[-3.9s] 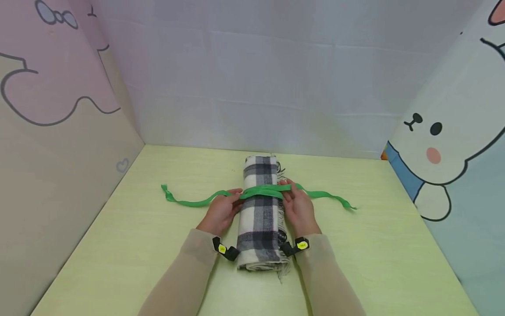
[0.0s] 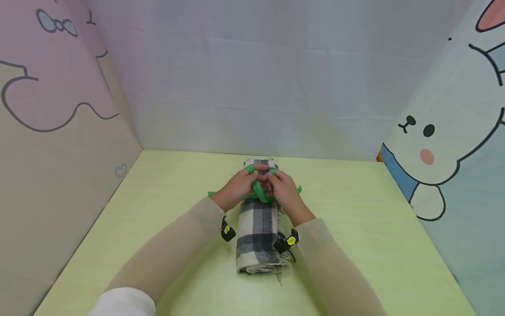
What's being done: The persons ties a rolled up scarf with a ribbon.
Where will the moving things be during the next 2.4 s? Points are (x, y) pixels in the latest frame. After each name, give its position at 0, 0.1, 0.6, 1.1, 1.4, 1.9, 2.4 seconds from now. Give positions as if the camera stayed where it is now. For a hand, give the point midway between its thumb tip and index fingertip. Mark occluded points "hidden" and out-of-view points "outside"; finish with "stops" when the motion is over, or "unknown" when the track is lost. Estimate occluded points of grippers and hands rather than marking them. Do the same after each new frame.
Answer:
left hand: (263, 168) (265, 168) (268, 170) (261, 166) (260, 164) (249, 164) (248, 164)
right hand: (265, 176) (264, 176) (258, 184) (260, 184) (259, 184) (269, 171) (274, 171)

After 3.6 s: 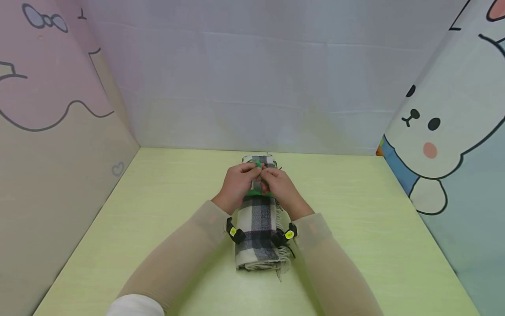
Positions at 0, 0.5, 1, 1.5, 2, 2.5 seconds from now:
green ribbon: (258, 191) (261, 189) (260, 187) (259, 188) (261, 185) (265, 178)
left hand: (261, 167) (260, 169) (263, 171) (261, 180) (263, 166) (262, 165)
right hand: (258, 176) (260, 173) (260, 165) (257, 170) (262, 173) (264, 181)

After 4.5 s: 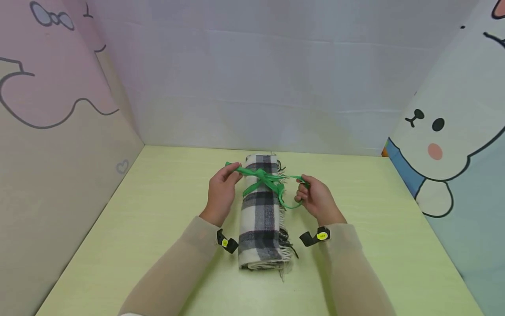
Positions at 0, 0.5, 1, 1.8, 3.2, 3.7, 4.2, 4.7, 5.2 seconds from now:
green ribbon: (264, 179) (263, 180) (261, 181) (262, 186) stops
left hand: (237, 167) (223, 167) (213, 166) (188, 174) (165, 185) (145, 176) (228, 170) (241, 188) (242, 187)
right hand: (300, 177) (306, 178) (310, 177) (320, 182) (333, 196) (322, 186) (280, 185) (275, 189) (275, 184)

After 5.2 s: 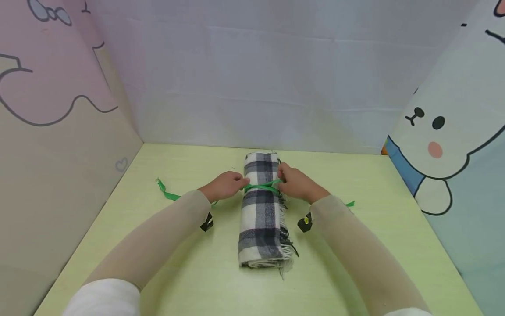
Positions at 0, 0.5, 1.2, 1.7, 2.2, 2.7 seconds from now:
left hand: (242, 186) (246, 184) (243, 184) (234, 182) (214, 183) (196, 181)
right hand: (276, 182) (273, 183) (281, 187) (293, 184) (314, 186) (334, 190)

